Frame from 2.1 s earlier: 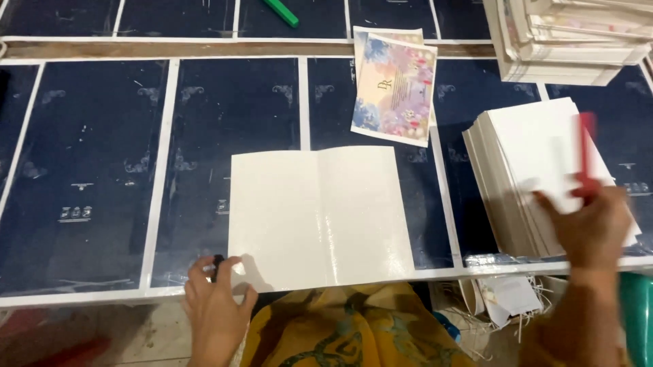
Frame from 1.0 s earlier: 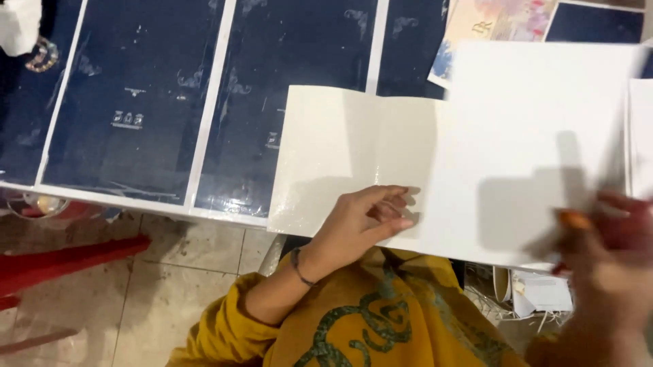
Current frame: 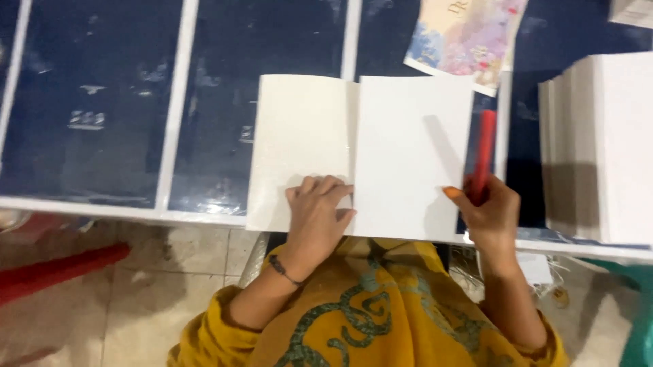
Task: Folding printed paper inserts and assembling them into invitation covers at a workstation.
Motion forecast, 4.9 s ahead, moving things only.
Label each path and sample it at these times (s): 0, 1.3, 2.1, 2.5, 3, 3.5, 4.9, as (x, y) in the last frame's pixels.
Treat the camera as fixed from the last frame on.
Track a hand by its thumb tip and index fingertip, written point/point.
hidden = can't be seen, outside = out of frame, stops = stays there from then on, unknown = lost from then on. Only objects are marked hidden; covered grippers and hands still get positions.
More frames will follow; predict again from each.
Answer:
red folding stick: (483, 163) (433, 169) (426, 165) (452, 172) (417, 150) (415, 175) (413, 97)
floral invitation cover: (347, 156) (341, 163) (341, 161) (346, 170) (338, 135) (378, 155) (382, 160)
white insert board: (411, 158) (398, 170) (398, 168) (402, 175) (384, 154) hidden hidden
left hand: (350, 213)/(351, 192) (359, 209)/(363, 153) (355, 209)/(360, 157) (363, 288)/(369, 272) (340, 177)/(351, 161) (384, 210)/(371, 159) (352, 208)/(355, 185)
right hand: (446, 187)/(465, 188) (429, 193)/(441, 179) (425, 194)/(434, 180) (438, 203)/(459, 180) (405, 182)/(420, 174) (409, 210)/(418, 177) (427, 120)/(424, 112)

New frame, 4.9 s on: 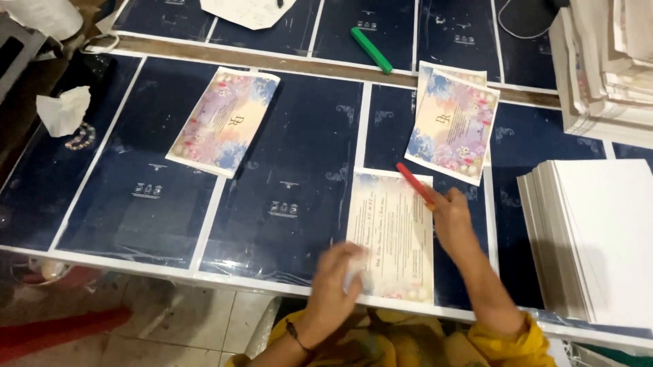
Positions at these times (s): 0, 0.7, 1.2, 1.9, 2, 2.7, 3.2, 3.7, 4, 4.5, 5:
red folding stick: (416, 186) (463, 236) (562, 120) (492, 228) (474, 226) (460, 251) (491, 254) (472, 265) (454, 269) (454, 272) (470, 251)
floral invitation cover: (392, 236) (402, 233) (467, 115) (457, 122) stops
floral invitation cover: (225, 121) (225, 121) (224, 122) (230, 88) (249, 101) (402, 230) (417, 256) (409, 243) (395, 246) (396, 243) (401, 236)
left hand: (365, 278)/(368, 257) (368, 252)/(353, 225) (257, 158)/(251, 135) (210, 127)/(219, 109) (214, 135)/(226, 113) (320, 255)/(325, 218) (381, 235)/(387, 225) (391, 206)/(367, 199) (445, 307)/(419, 295) (424, 299)/(417, 295) (419, 320)/(422, 298)
right hand: (429, 204)/(426, 198) (443, 261)/(446, 252) (521, 146)/(529, 142) (466, 240)/(460, 235) (451, 237)/(443, 230) (436, 259)/(440, 255) (474, 283)/(452, 251) (441, 278)/(446, 281) (434, 275)/(433, 273) (423, 278)/(425, 277) (440, 258)/(441, 260)

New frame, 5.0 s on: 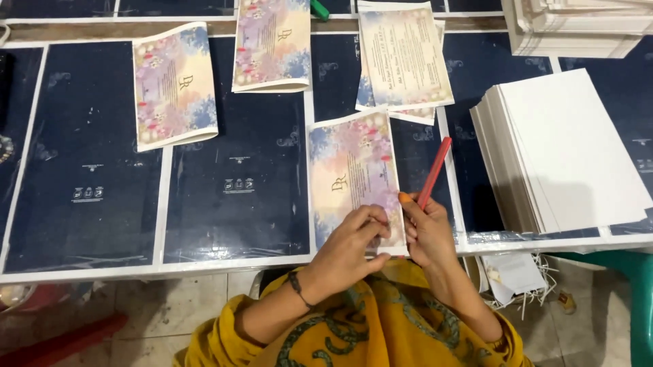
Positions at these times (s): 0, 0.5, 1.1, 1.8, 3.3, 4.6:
red folding stick: (428, 186) (427, 216) (420, 216) stops
floral invitation cover: (356, 183) (351, 184) (341, 177) (339, 181) (336, 182) (330, 184)
left hand: (387, 260)/(386, 239) (382, 256)/(383, 241) (382, 238)/(379, 233) (381, 241)/(376, 233) (378, 241)/(372, 233) (383, 259)/(375, 244)
right hand: (402, 198)/(403, 200) (401, 223)/(395, 212) (388, 230)/(384, 221) (383, 231)/(383, 231) (379, 230)/(379, 232) (383, 228)/(385, 232)

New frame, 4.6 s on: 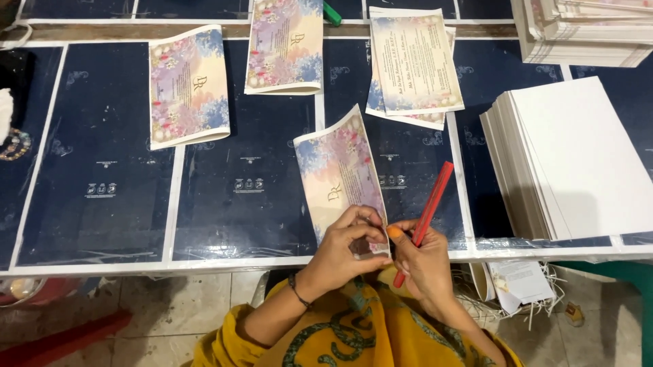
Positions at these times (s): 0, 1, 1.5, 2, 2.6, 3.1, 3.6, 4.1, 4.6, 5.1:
red folding stick: (424, 220) (435, 217) hidden hidden (454, 190) (439, 188) (428, 188) (424, 195) (402, 212) (397, 214)
floral invitation cover: (340, 183) (342, 199) (350, 194) (343, 185) (333, 190) (335, 189) (339, 189) (336, 194) (362, 184) (363, 185)
white insert board: (584, 158) (584, 158) (546, 155) (517, 153) (382, 177) (383, 179) (388, 181) (381, 190) hidden hidden
left hand: (392, 259)/(384, 244) (257, 266)/(250, 272) (272, 224)/(262, 226) (363, 225)/(367, 202) (350, 240)/(345, 223) (341, 241)/(342, 219) (344, 242)/(348, 226) (273, 254)/(273, 235) (388, 226)/(379, 186) (392, 231)/(381, 190)
right hand: (392, 229)/(393, 233) (445, 244)/(449, 227) unknown

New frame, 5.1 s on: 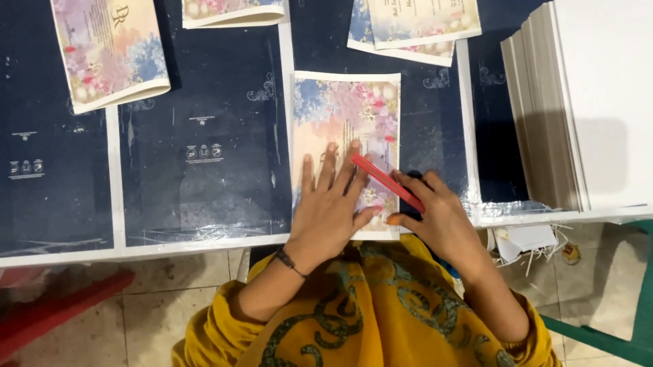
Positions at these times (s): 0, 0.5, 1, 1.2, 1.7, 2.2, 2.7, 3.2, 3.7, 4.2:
red folding stick: (389, 185) (419, 148) (286, 102) (265, 146) (452, 140) outside (456, 157) (418, 151) (458, 184) (453, 192)
floral invitation cover: (346, 155) (343, 156) (328, 173) (331, 165) (320, 168) outside (410, 1) stops
floral invitation cover: (110, 43) (110, 43) (110, 43) (110, 43) (110, 43) (110, 43) (108, 23) (281, 59) (376, 141) (364, 148)
left hand: (382, 210)/(369, 159) (386, 236)/(385, 189) (374, 257)/(398, 228) (371, 257)/(395, 231) (375, 237)/(391, 225) (205, 90)/(208, 73) (166, 34)/(171, 30) (222, 97)/(198, 78) (415, 247)/(406, 215) (404, 227)/(389, 216)
right hand: (389, 221)/(396, 179) (428, 178)/(424, 150) (305, 86)/(312, 109) (290, 139)/(308, 164) (425, 164)/(417, 168) outside (439, 187)/(440, 173) (403, 168)/(389, 150) (434, 196)/(426, 193) (414, 201)/(415, 196)

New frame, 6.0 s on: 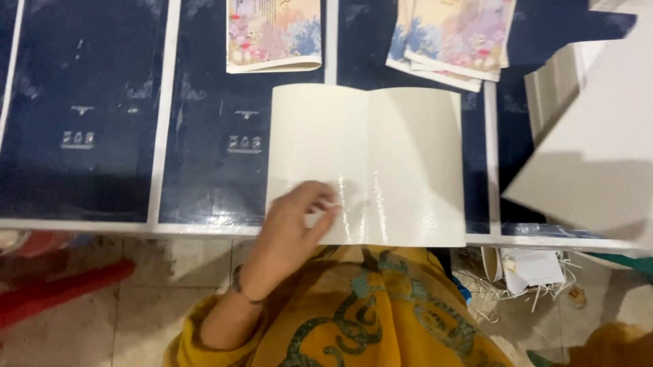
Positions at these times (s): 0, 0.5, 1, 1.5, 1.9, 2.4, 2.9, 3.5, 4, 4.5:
red folding stick: hidden (526, 176) (511, 172) (515, 170) (511, 170) (508, 176) (478, 163) (467, 167) (449, 169) (427, 194)
floral invitation cover: (366, 165) (353, 167) (351, 165) (349, 163) (349, 163) (354, 164) (357, 167) (358, 169) (343, 175) (386, 162)
white insert board: hidden (430, 162) (422, 159) (430, 158) (431, 157) (426, 161) (428, 167) (418, 171) (397, 175) hidden
floral invitation cover: hidden (228, 67) (228, 67) (225, 62) (179, 57) stops
left hand: (338, 213)/(337, 195) (366, 222)/(367, 204) (366, 222)/(365, 206) (303, 80)/(307, 77) (279, 117)/(278, 113) (371, 222)/(366, 197) (364, 224)/(364, 191) (381, 252)/(385, 234) (306, 242)/(307, 215) (404, 214)/(393, 168)

